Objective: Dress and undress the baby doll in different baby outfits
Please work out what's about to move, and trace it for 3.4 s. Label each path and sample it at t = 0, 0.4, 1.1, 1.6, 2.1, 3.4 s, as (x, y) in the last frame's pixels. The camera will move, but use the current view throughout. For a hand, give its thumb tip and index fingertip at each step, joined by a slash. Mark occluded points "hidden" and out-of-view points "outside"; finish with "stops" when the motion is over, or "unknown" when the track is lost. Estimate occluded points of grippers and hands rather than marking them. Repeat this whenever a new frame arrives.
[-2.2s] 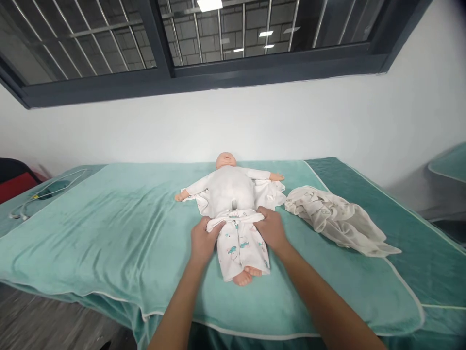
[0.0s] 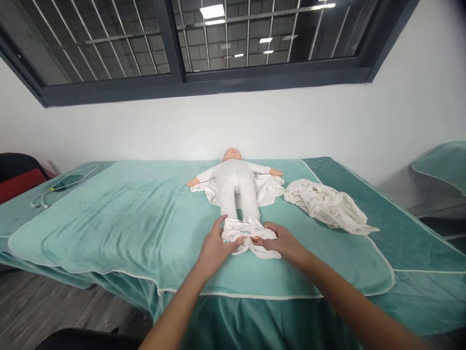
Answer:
teal-patterned white baby pants: (249, 236) (251, 240) (240, 210) (259, 224) (248, 235) (257, 197)
left hand: (243, 240)/(227, 216) (230, 229)/(232, 226) (237, 191)/(236, 190) (247, 181)/(245, 182) (242, 188)/(238, 185) (225, 174)/(214, 187)
right hand: (256, 240)/(265, 239) (264, 216)/(254, 226) (245, 175)/(250, 170) (248, 158)/(257, 162) (254, 178)/(258, 201) unknown

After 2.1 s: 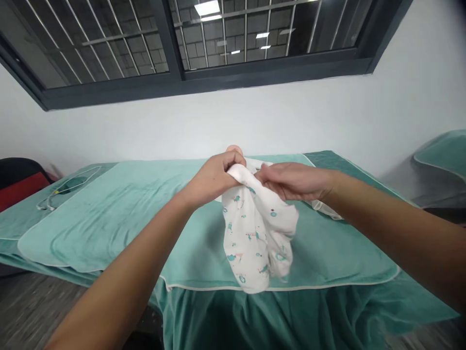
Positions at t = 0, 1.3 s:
teal-patterned white baby pants: (256, 226) (263, 189)
left hand: (248, 181)/(244, 178) (231, 168)/(220, 181)

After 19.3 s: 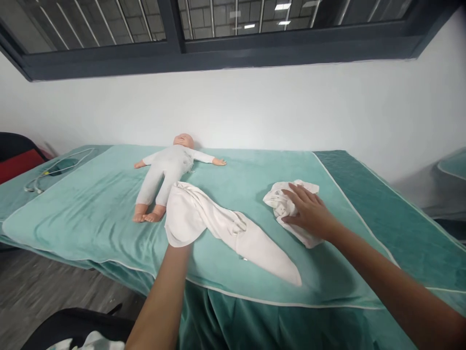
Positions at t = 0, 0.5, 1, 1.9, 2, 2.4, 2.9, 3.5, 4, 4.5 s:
cream baby shirt: hidden hidden (220, 224) (245, 201) (250, 197) (267, 198) (247, 205) (250, 196) (250, 193) (244, 193)
cream baby pants: (293, 207) (322, 220) (365, 239) stops

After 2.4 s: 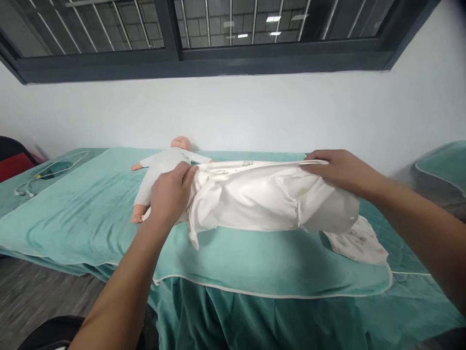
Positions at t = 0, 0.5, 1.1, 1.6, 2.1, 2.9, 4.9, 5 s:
cream baby shirt: (262, 196) (243, 204) (245, 194) (246, 191) (242, 191) (237, 190) (240, 191) (241, 192)
left hand: (193, 170)/(191, 177) (231, 192)/(234, 190) (231, 180)/(228, 172) (234, 175)/(230, 172) (259, 188)/(250, 180) (275, 196)/(277, 182) (274, 185)/(273, 180) (275, 184)/(273, 180)
right hand: (300, 165)/(303, 170) (249, 191)/(249, 185) (264, 182)/(257, 173) (264, 186)/(254, 180) (289, 187)/(290, 189) (278, 190)/(277, 174) (309, 175)/(310, 170) (307, 178)/(308, 172)

